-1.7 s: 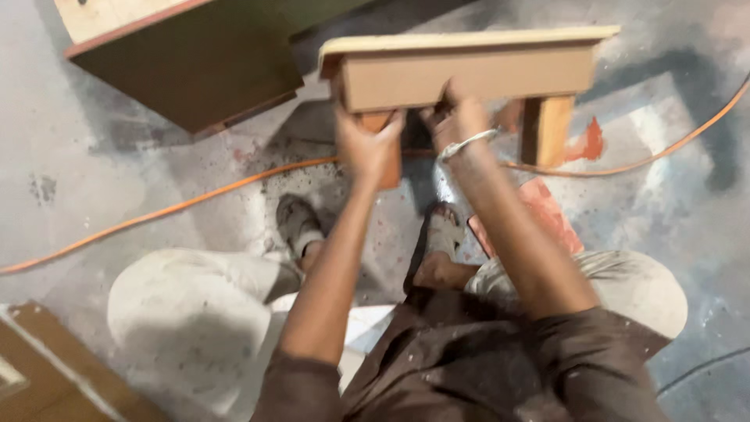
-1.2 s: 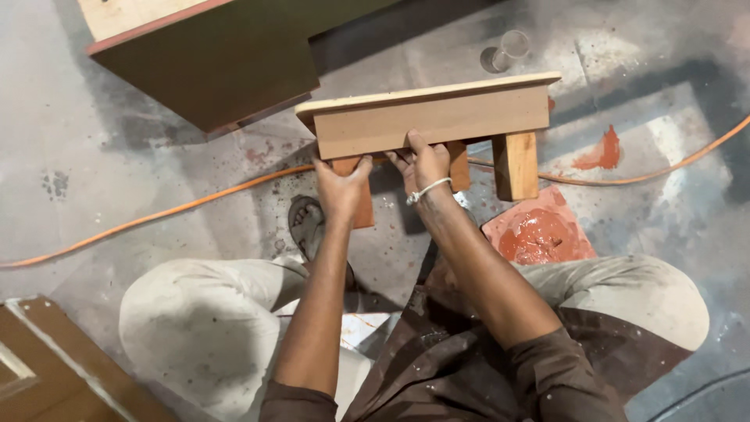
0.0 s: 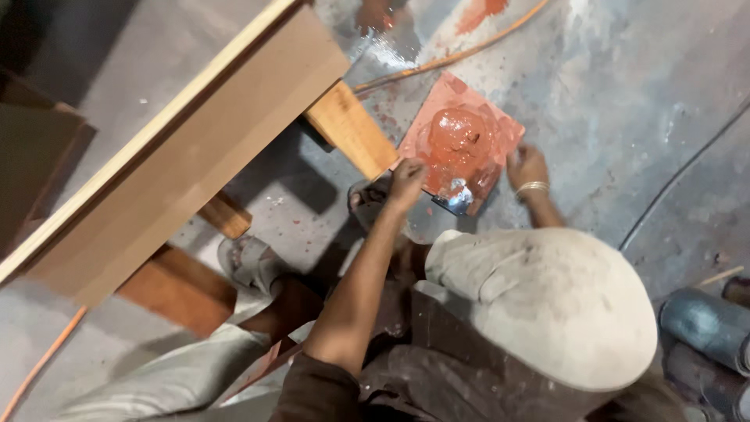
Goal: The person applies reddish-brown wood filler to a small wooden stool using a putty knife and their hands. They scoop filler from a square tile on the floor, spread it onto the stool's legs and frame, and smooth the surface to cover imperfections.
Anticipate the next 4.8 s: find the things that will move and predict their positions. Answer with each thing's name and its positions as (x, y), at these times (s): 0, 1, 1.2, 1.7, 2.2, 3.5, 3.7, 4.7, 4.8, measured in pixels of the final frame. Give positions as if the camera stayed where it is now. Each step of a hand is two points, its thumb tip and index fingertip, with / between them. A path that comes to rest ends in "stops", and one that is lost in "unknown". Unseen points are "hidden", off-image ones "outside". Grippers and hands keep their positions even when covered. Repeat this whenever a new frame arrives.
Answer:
flat putty knife: (455, 197) (494, 164) (521, 152) (500, 127) (500, 128) (504, 135) (520, 141) (502, 145) (510, 128)
square tile with reddish filler: (461, 143) (493, 130) (500, 116) (491, 120) (497, 121) (497, 108) stops
left hand: (432, 162)/(423, 151) (444, 151)/(434, 131) (456, 145)/(449, 120) (462, 165)/(452, 141) (453, 170)/(442, 155) (454, 169)/(447, 157) (454, 171)/(449, 157) (467, 171)/(461, 160) (464, 171)/(458, 160)
right hand: (505, 146)/(518, 141) (506, 175)/(501, 159) (519, 162)/(523, 164) (499, 139)/(496, 138) (500, 152)/(498, 145) (508, 145)/(503, 138) (514, 140)/(519, 149) (502, 150)/(505, 149) (515, 142)/(514, 137)

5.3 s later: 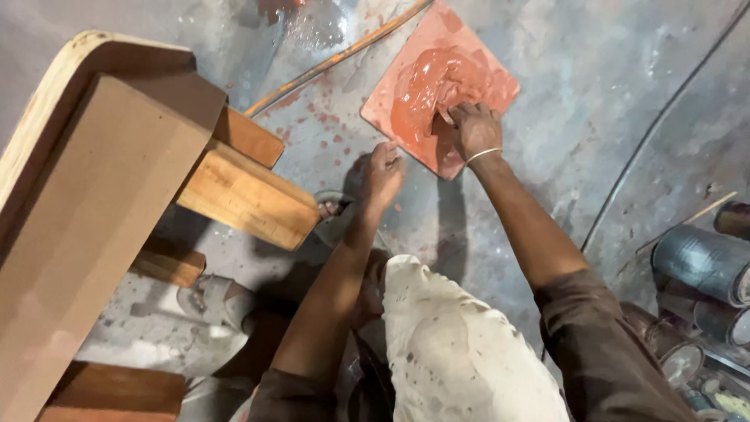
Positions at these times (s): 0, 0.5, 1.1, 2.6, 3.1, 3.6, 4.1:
small wooden stool: (111, 205) (111, 205) (111, 205) (111, 205) (111, 205) (45, 151) (12, 168)
flat putty knife: (445, 118) (436, 161) (474, 128) (539, 88) outside outside outside
left hand: (398, 161)/(393, 145) (393, 155)/(390, 142) (388, 162)/(385, 148) (358, 219)/(382, 189) outside outside outside
right hand: (457, 136)/(450, 122) (445, 157)/(449, 142) (480, 135)/(472, 127) (559, 137)/(528, 47) outside outside outside

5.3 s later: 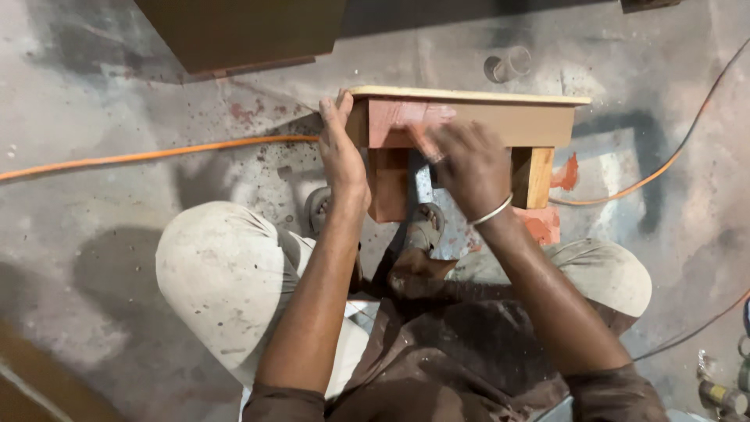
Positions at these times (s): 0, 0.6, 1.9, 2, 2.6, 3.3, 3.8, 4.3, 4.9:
small wooden stool: (466, 127) (467, 137) (479, 139) (485, 136) (497, 138) (497, 138) (480, 134) (461, 139) (462, 137)
flat putty knife: (424, 143) (479, 136) (526, 138) (496, 130) (567, 143) (521, 138) (559, 139) (550, 143) (556, 162)
left hand: (323, 105)/(345, 93) (324, 108)/(351, 98) (350, 101)/(366, 87) (350, 100)/(369, 86) (448, 88)/(444, 77) (546, 71)/(523, 84) (550, 112)/(539, 104) (535, 144)/(542, 117) (536, 144)/(537, 112)
right hand: (441, 160)/(432, 133) (496, 148)/(499, 141) (543, 143)/(548, 137) (512, 139)/(519, 135) (565, 163)/(566, 133) (527, 147)/(531, 135) (562, 161)/(564, 129) (557, 158)/(558, 140) (560, 177)/(560, 155)

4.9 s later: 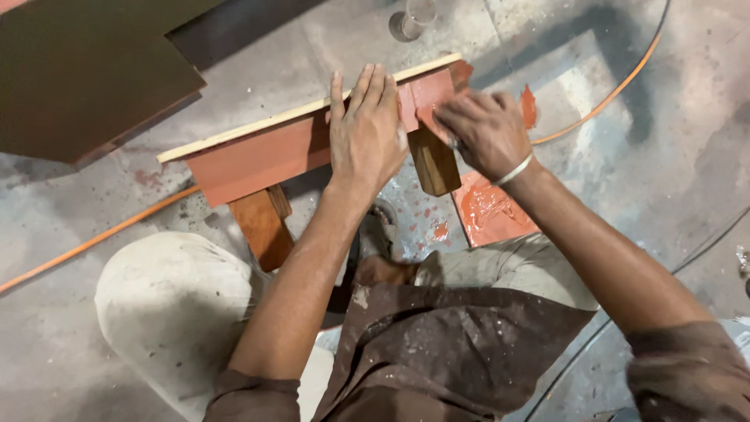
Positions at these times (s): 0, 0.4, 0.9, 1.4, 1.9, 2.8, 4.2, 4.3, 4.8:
small wooden stool: (319, 141) (319, 144) (321, 146) (322, 150) (325, 147) (339, 129) stops
flat putty knife: (435, 123) (431, 110) (442, 99) (430, 104) (411, 141) (387, 116) (344, 169) (374, 134) (304, 181)
left hand: (395, 118)/(385, 81) (395, 120)/(387, 81) (393, 130)/(389, 83) (392, 126)/(393, 85) (379, 115)/(387, 87) (305, 115)/(315, 77) (296, 90)/(305, 65) (287, 96)/(292, 72) (206, 112)/(203, 91)
right hand: (447, 136)/(434, 114) (455, 127)/(437, 97) (454, 103)/(443, 86) (444, 111)/(432, 89) (418, 156)/(399, 127) (415, 139)/(401, 110) (375, 183)/(357, 158) (396, 155)/(386, 135) (332, 185)/(313, 166)

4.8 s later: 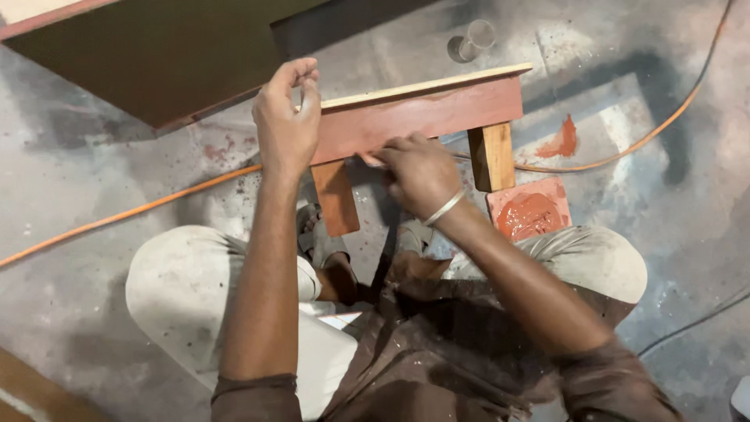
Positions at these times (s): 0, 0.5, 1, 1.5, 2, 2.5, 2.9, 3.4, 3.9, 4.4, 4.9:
small wooden stool: (404, 123) (404, 123) (386, 109) (403, 108) (407, 110) (397, 106) (379, 105) (384, 113) (393, 102) (384, 128) (384, 128)
flat putty knife: (370, 159) (374, 159) (334, 186) (335, 196) (312, 177) (326, 184) (335, 184) (322, 234) (314, 242) (520, 158) (493, 161)
left hand: (306, 78)/(308, 59) (298, 56)/(290, 51) (249, 109)/(239, 89) (274, 104)/(264, 85) (262, 126)/(281, 123) (262, 167)/(311, 162) (256, 170)/(299, 159) (252, 175)/(301, 155) (247, 176)/(296, 148) (340, 158)/(371, 157) (444, 164)/(456, 169)
right hand: (395, 169)/(382, 147) (407, 181)/(385, 159) (357, 211)/(339, 176) (337, 205)/(338, 190) (333, 185)/(316, 161) (348, 202)/(321, 181) (357, 195)/(339, 174) (342, 240)/(319, 215) (334, 245)/(317, 225) (522, 167)/(520, 159) (502, 194)/(501, 153)

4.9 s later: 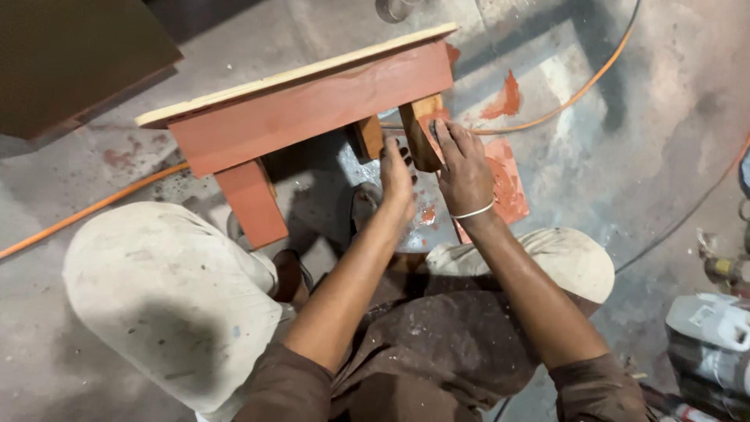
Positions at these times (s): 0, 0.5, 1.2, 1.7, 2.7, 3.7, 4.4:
small wooden stool: (316, 117) (311, 126) (311, 121) (301, 115) (299, 122) (314, 125) (313, 124)
flat putty knife: (435, 134) (433, 128) (427, 123) (432, 161) (418, 189) (433, 124) (430, 127)
left hand: (386, 141)/(399, 143) (390, 143)/(412, 144) (389, 139)/(411, 139) (370, 135)/(398, 140) (365, 134)/(383, 138) (379, 143)/(404, 147) (379, 139)/(402, 146)
right hand: (447, 166)/(441, 125) (450, 134)/(439, 116) (441, 133)/(427, 106) (457, 185)/(436, 160) (434, 194)/(422, 172) (456, 139)/(441, 113) (443, 144)/(429, 114)

